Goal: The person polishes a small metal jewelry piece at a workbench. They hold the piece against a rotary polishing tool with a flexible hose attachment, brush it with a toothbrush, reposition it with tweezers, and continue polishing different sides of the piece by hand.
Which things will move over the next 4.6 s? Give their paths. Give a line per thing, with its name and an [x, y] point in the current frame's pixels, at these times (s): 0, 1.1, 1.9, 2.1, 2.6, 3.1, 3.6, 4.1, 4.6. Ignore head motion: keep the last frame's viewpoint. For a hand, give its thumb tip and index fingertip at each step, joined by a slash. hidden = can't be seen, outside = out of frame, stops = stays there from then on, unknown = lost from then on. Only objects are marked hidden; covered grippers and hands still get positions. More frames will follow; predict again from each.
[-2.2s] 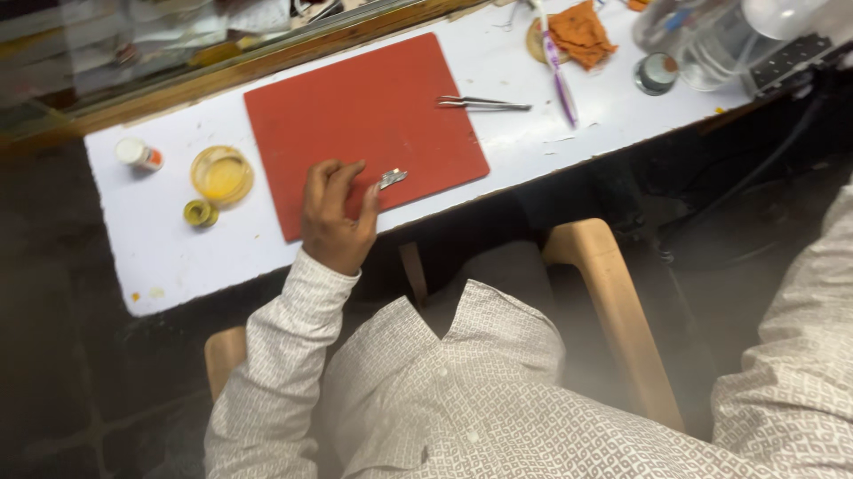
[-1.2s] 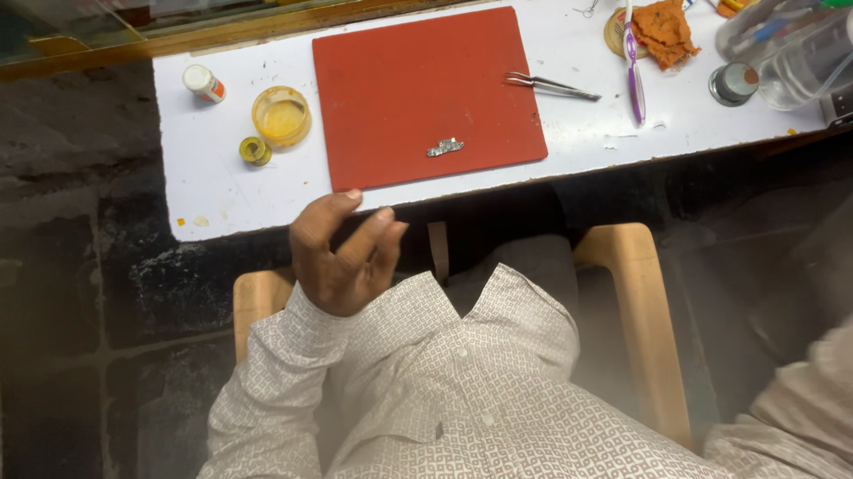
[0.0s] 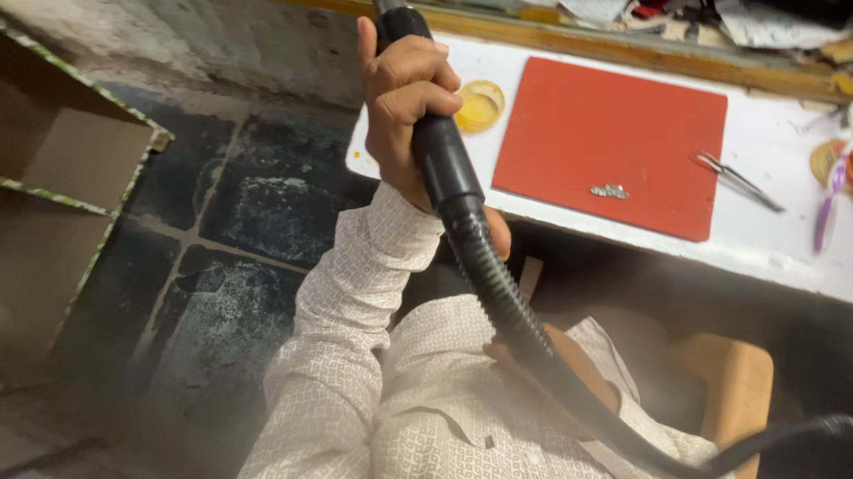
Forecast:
black hot air gun with hose: [433, 133] [567, 135] [567, 116] [569, 119] [569, 122] [574, 122] [555, 123] [557, 131] [555, 130]
metal tweezers: [740, 181] [731, 143] [741, 135] [756, 131] [757, 131] [750, 131] [738, 132] [733, 135] [729, 134]
left hand: [501, 237]/[449, 99] [476, 181]/[575, 132] [480, 156]/[576, 118] [484, 157]/[575, 121] [488, 158]/[574, 124] [498, 162]/[580, 127] [483, 144]/[563, 126] [512, 141]/[545, 130] [510, 142]/[542, 129]
right hand: [504, 375]/[504, 354] [733, 150]/[746, 129] [736, 135]/[739, 126] [753, 126]/[756, 116] [756, 130]/[760, 118] [747, 130]/[755, 117] [741, 136]/[754, 117] [732, 134]/[747, 119] [730, 133]/[745, 117]

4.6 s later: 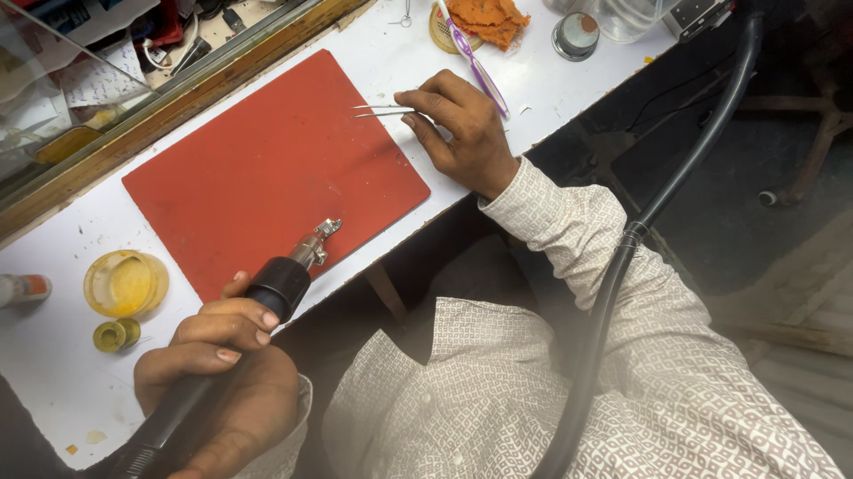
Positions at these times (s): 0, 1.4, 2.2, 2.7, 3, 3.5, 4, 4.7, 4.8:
black hot air gun with hose: [227, 350] [229, 371] [241, 363] [242, 361] [245, 360] [246, 361] [176, 416] [146, 475] [146, 473]
metal tweezers: [408, 110] [415, 109] [416, 118] [418, 115] [418, 114] [417, 116] [379, 196] stops
left hand: outside/[217, 351] outside/[236, 358] outside/[245, 355] outside/[246, 352] outside/[248, 351] outside/[249, 351] outside/[204, 422] outside outside
right hand: [405, 116]/[400, 95] [419, 113]/[409, 95] [421, 119]/[410, 107] [423, 115]/[412, 107] [424, 115]/[414, 107] [423, 119]/[414, 110] [388, 193]/[377, 187] [384, 196]/[374, 195] [384, 196]/[374, 195]

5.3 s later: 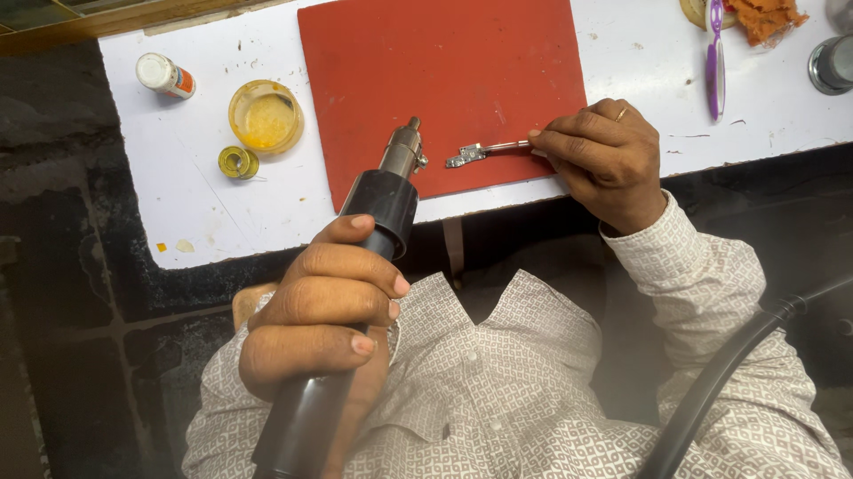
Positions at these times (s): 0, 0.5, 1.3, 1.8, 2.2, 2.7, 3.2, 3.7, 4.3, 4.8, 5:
black hot air gun with hose: [345, 299] [359, 281] [383, 235] [383, 235] [384, 236] [385, 235] [382, 241] [378, 255] [377, 257] [196, 427] [153, 476]
metal tweezers: [533, 142] [537, 136] [575, 103] [578, 99] [561, 124] [542, 144] [543, 145] [533, 138] [547, 125] [398, 188] [302, 142]
left hand: [395, 318]/[358, 340] [374, 301]/[375, 300] [288, 375]/[389, 231] [292, 372]/[389, 231] [295, 372]/[391, 232] [293, 379]/[392, 233] [290, 393]/[392, 239] [283, 441]/[391, 266] [324, 366]/[390, 262] [261, 444]/outside outside
right hand: [540, 142]/[533, 136] [549, 134]/[543, 127] [577, 103]/[581, 96] [578, 98]/[585, 93] [563, 123]/[566, 115] [545, 145]/[546, 138] [545, 145]/[546, 140] [534, 142]/[535, 133] [552, 127]/[555, 118] [404, 189]/[398, 180] [319, 154]/[304, 143]

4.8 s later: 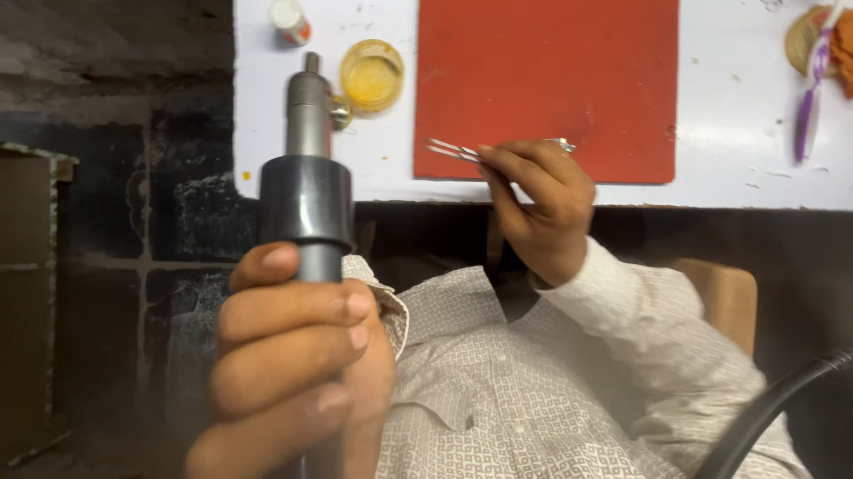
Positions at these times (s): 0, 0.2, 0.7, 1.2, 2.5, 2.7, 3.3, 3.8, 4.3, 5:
black hot air gun with hose: [309, 306] [259, 343] [210, 360] [427, 249] [478, 187] [477, 187] [479, 187] [479, 188] [480, 186] [472, 188]
metal tweezers: [482, 158] [399, 97] [386, 62] [653, 128] [622, 154] [618, 156] [615, 153] [614, 154] [665, 133] [690, 133]
left hand: [365, 337]/[317, 374] [297, 418]/[269, 431] outside/[217, 455] [392, 343]/[443, 248] [375, 283]/[484, 183] [373, 282]/[483, 182] [377, 281]/[486, 183] [378, 283]/[484, 184] [375, 282]/[485, 182] [367, 284]/[477, 186]
right hand: [485, 162]/[486, 150] [411, 112]/[402, 98] [393, 77]/[379, 63] [654, 130]/[657, 118] [629, 155]/[634, 145] [625, 156]/[630, 148] [622, 153]/[626, 148] [622, 153]/[627, 147] [668, 138]/[678, 125] [713, 138]/[712, 131]

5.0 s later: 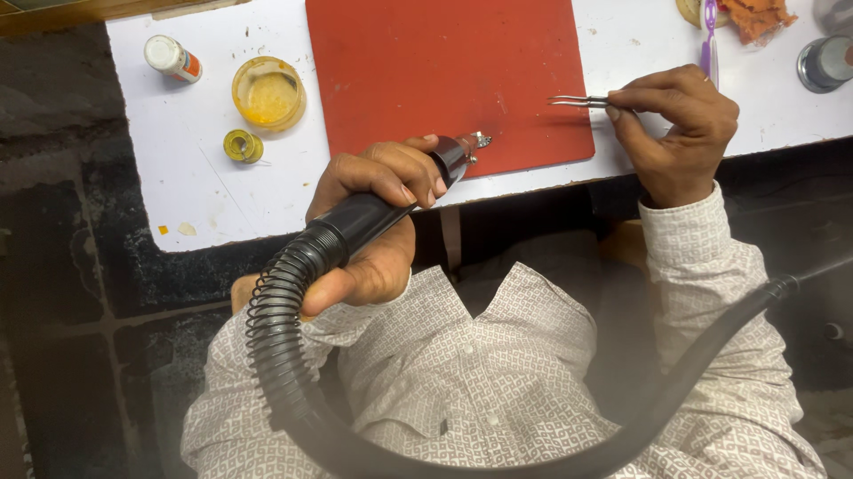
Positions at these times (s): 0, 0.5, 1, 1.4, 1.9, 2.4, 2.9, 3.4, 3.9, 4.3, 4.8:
metal tweezers: [602, 102] [595, 111] stops
right hand: [624, 104]/[621, 98] [618, 112]/[612, 107] [614, 112]/[609, 109] stops

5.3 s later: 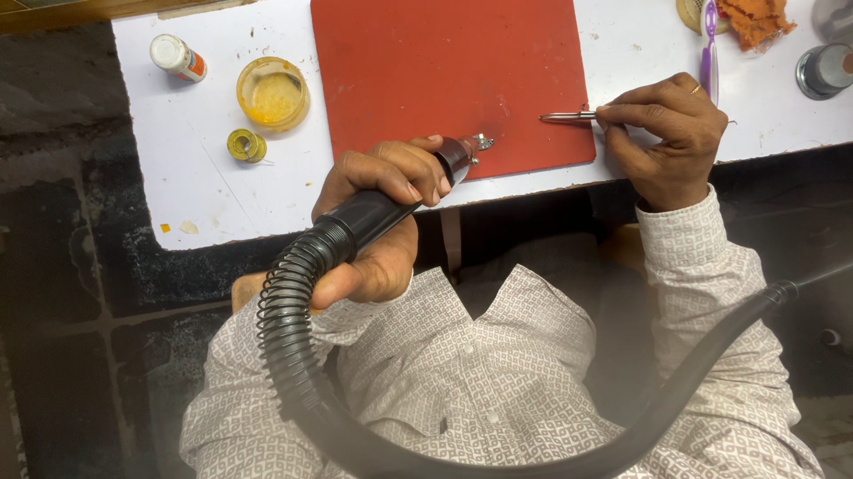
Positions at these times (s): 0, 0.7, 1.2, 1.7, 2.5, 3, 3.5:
metal tweezers: [594, 116] [595, 117] [583, 119] [537, 127] stops
right hand: [615, 116]/[607, 114] [613, 117]/[606, 115] [598, 117]/[593, 117] [553, 127]/[546, 120] stops

